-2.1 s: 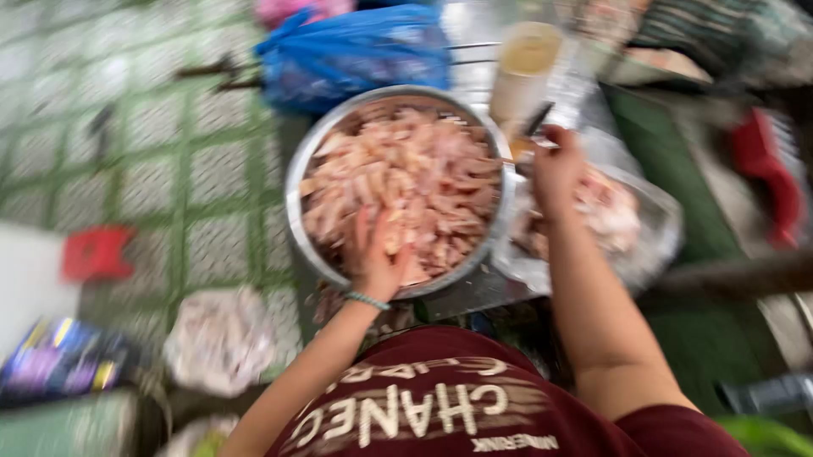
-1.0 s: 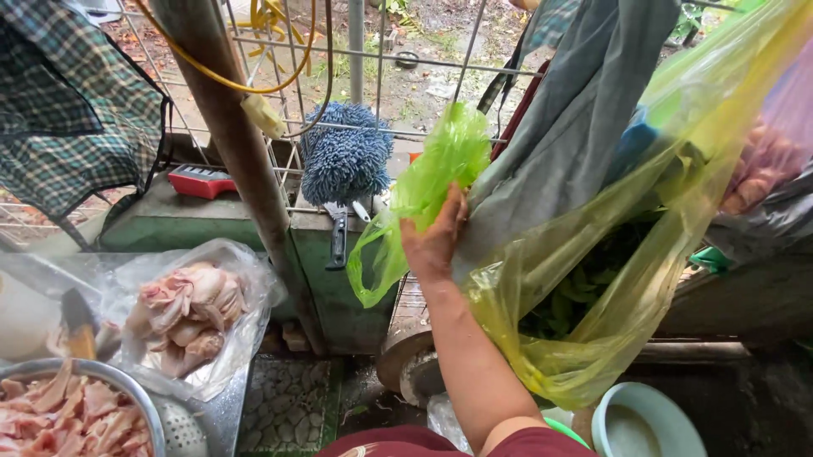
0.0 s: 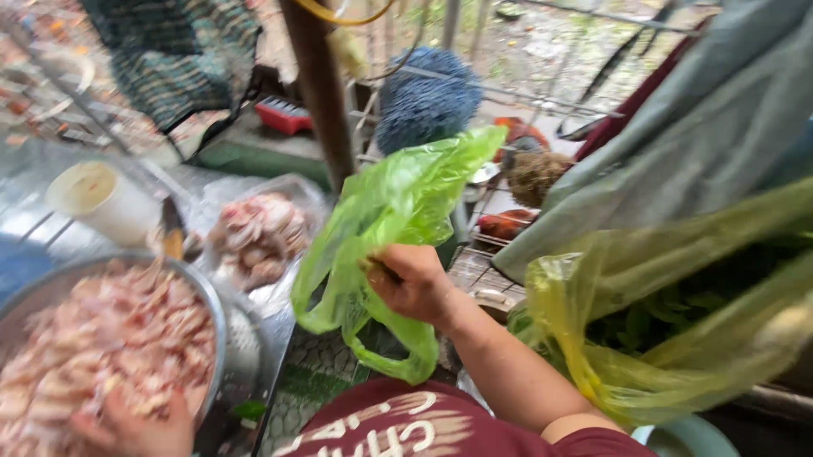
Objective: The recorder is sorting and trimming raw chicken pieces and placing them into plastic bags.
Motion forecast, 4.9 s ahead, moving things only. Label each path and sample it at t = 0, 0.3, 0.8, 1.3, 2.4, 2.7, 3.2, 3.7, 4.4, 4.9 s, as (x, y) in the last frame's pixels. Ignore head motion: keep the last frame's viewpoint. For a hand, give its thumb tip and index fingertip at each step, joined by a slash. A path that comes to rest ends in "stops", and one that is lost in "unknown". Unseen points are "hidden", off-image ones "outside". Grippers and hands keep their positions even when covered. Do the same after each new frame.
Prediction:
green plastic bag: (387, 228) (321, 289) (218, 360) (153, 358) (170, 184) (151, 190) (185, 203) (171, 193) (141, 193) (158, 200)
left hand: (183, 386)/(106, 393) (271, 386)/(150, 333) (14, 453)/(8, 442) outside (16, 236)/outside (129, 207)/(119, 176) (160, 235)/(94, 202) (67, 189)/(57, 195) (126, 286)/(50, 262) (141, 423)/(12, 404)
right hand: (372, 266)/(376, 260) (301, 333)/(303, 326) (291, 276)/(258, 261) (127, 303)/(69, 253) (188, 201)/(176, 187) (151, 161)/(154, 184) (203, 135)/(206, 148) (181, 105)/(178, 131) (140, 220)/(135, 213) (131, 368)/(20, 358)

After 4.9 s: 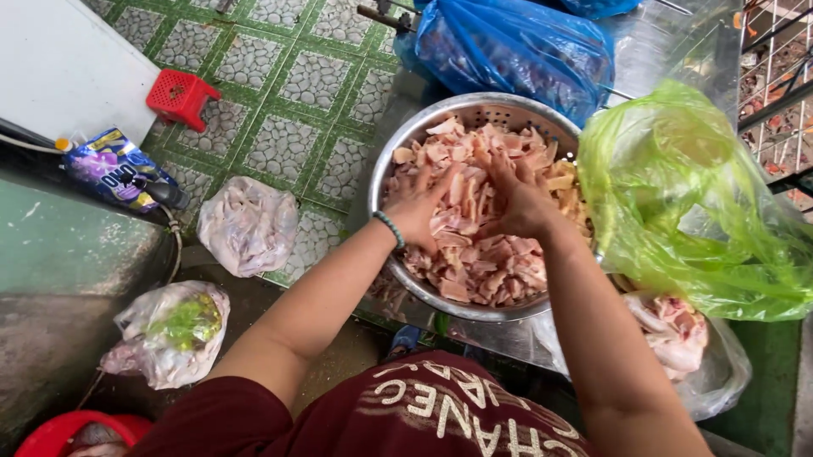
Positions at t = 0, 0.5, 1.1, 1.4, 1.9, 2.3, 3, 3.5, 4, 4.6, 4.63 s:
green plastic bag: (686, 203) (686, 203) (686, 203) (686, 203) (686, 203) (686, 203) (657, 215) (677, 212) (697, 222) stops
handful of sliced raw chicken: (470, 197) (465, 212) (492, 198) (649, 172) (712, 246) (670, 245) (672, 230) stops
left hand: (435, 261)/(455, 163) (437, 257)/(460, 182) (471, 231)/(487, 159) (603, 219)/(645, 123) (665, 269)/(692, 213) (634, 238)/(650, 201) (642, 174)/(634, 92) (662, 153)/(631, 112) (599, 183)/(608, 175) (452, 235)/(463, 141) (451, 234)/(465, 140)
right hand: (482, 240)/(493, 154) (483, 246)/(490, 183) (487, 219)/(498, 163) (642, 195)/(665, 123) (704, 244)/(713, 212) (694, 229)/(696, 227) (759, 231)/(783, 211) outside (666, 250)/(685, 230) (515, 220)/(533, 158) (515, 219)/(530, 162)

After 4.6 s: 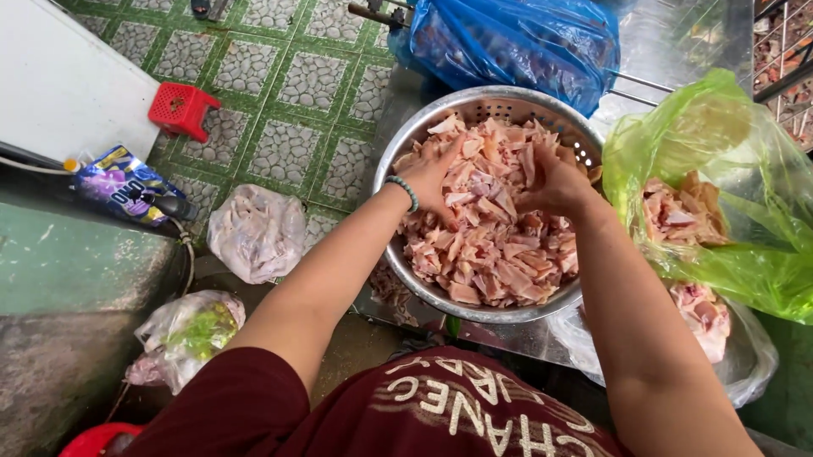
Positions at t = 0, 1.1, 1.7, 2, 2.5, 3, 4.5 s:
handful of sliced raw chicken: (489, 176) (496, 169) (693, 114) outside (691, 192) (709, 199) (704, 206)
left hand: (451, 229)/(459, 131) (493, 214)/(490, 133) (650, 187)/(704, 41) (811, 206)/outside (652, 196)/(671, 151) (657, 190)/(683, 158) (468, 303)/(528, 230)
right hand: (516, 210)/(529, 148) (499, 204)/(498, 151) (666, 163)/(678, 71) outside (719, 199)/(743, 185) (738, 223)/(752, 193) (527, 321)/(550, 218)

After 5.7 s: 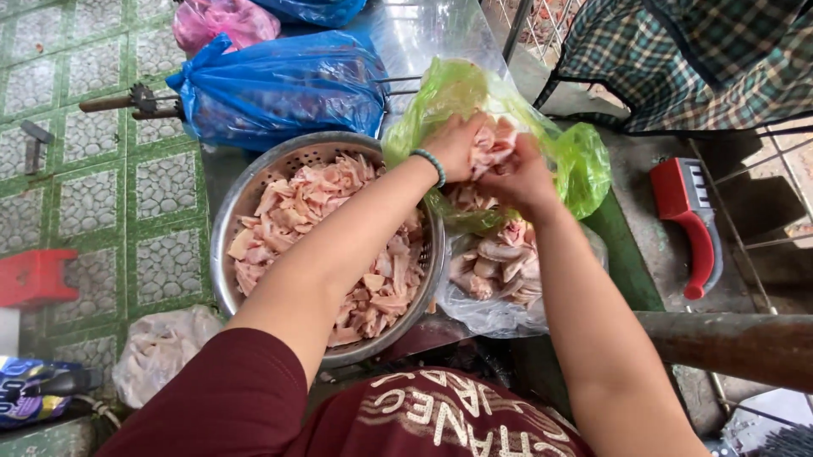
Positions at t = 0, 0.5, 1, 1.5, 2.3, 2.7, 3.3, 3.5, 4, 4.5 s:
handful of sliced raw chicken: (493, 146) (453, 163) (465, 188) stops
pale chicken piece with skin: (396, 225) (396, 225) (399, 228) (395, 226) (401, 223) (405, 222) (399, 230) (365, 224) (261, 236) (231, 282)
left hand: (473, 169)/(489, 113) (391, 184)/(393, 177) (405, 231)/(402, 226) (393, 234)/(399, 223) (388, 238)/(391, 231) (404, 227)/(403, 215) (388, 236)/(387, 234) (347, 227)/(351, 224) (243, 240)/(268, 229) (218, 271)/(243, 253)
right hand: (479, 180)/(490, 143) (434, 177)/(447, 137) (441, 216)/(445, 201) (401, 256)/(394, 237) (395, 270)/(388, 255) (398, 275)/(384, 258) (427, 254)/(424, 252) (432, 251)/(431, 251) (315, 379)/(313, 373) (374, 351)/(342, 344)

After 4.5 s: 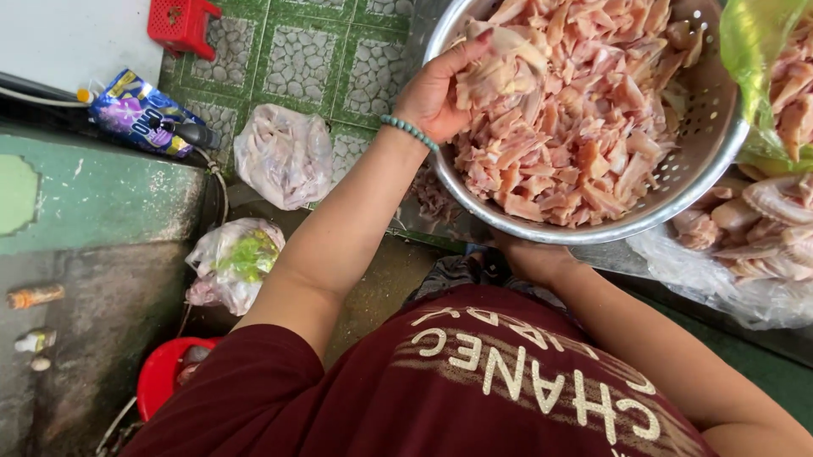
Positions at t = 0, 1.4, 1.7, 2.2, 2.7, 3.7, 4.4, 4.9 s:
pale chicken piece with skin: (502, 66) (362, 127) (351, 126) (328, 131) (329, 130) (306, 155) (381, 130) (570, 145)
pile of chicken scraps: (433, 197) (433, 197) (433, 197) (433, 197) (433, 197) (435, 162) (510, 245) (610, 421)
left hand: (481, 49)/(499, 44) (356, 129)/(381, 98) (341, 124)/(366, 101) (322, 125)/(338, 110) (322, 122)/(337, 108) (300, 149)/(317, 140) (359, 115)/(391, 81) (557, 131)/(572, 105)
right hand: (535, 226)/(504, 204) (592, 230)/(603, 216) (620, 224)/(629, 205) (519, 233)/(526, 231) (463, 232)/(471, 195) (415, 178)/(418, 171) (500, 249)/(501, 240) (642, 437)/(638, 440)

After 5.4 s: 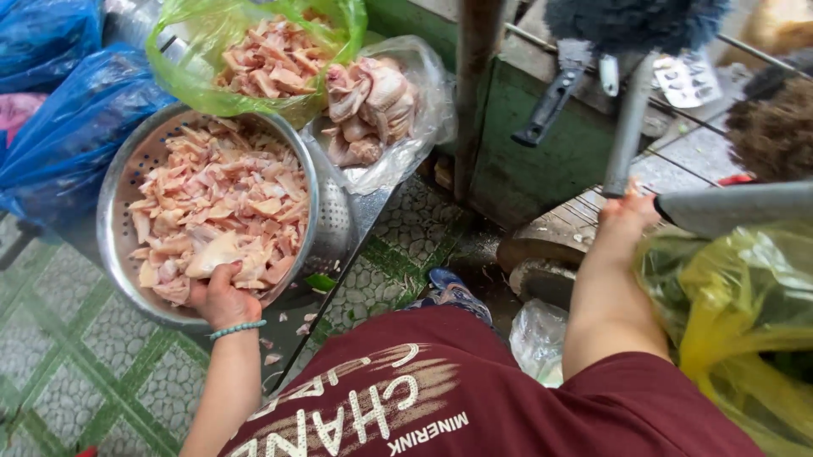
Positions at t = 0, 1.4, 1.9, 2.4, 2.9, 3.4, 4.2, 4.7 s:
pale chicken piece with skin: (231, 258) (187, 266) (164, 295) (159, 294) (152, 286) (160, 279) (163, 274) (176, 276)
left hand: (234, 265)/(215, 247) (184, 275)/(163, 257) (181, 290)/(161, 293) (182, 291)/(168, 294) (182, 280)/(165, 286) (192, 283)/(172, 285) (202, 278)/(177, 278) (218, 275)/(198, 276)
right hand: (670, 193)/(656, 186) (618, 184)/(614, 185) (338, 304)/(317, 266) (285, 388)/(266, 327) (279, 382)/(260, 369) (286, 315)/(282, 303) (499, 261)/(515, 254) (398, 161)/(409, 176)

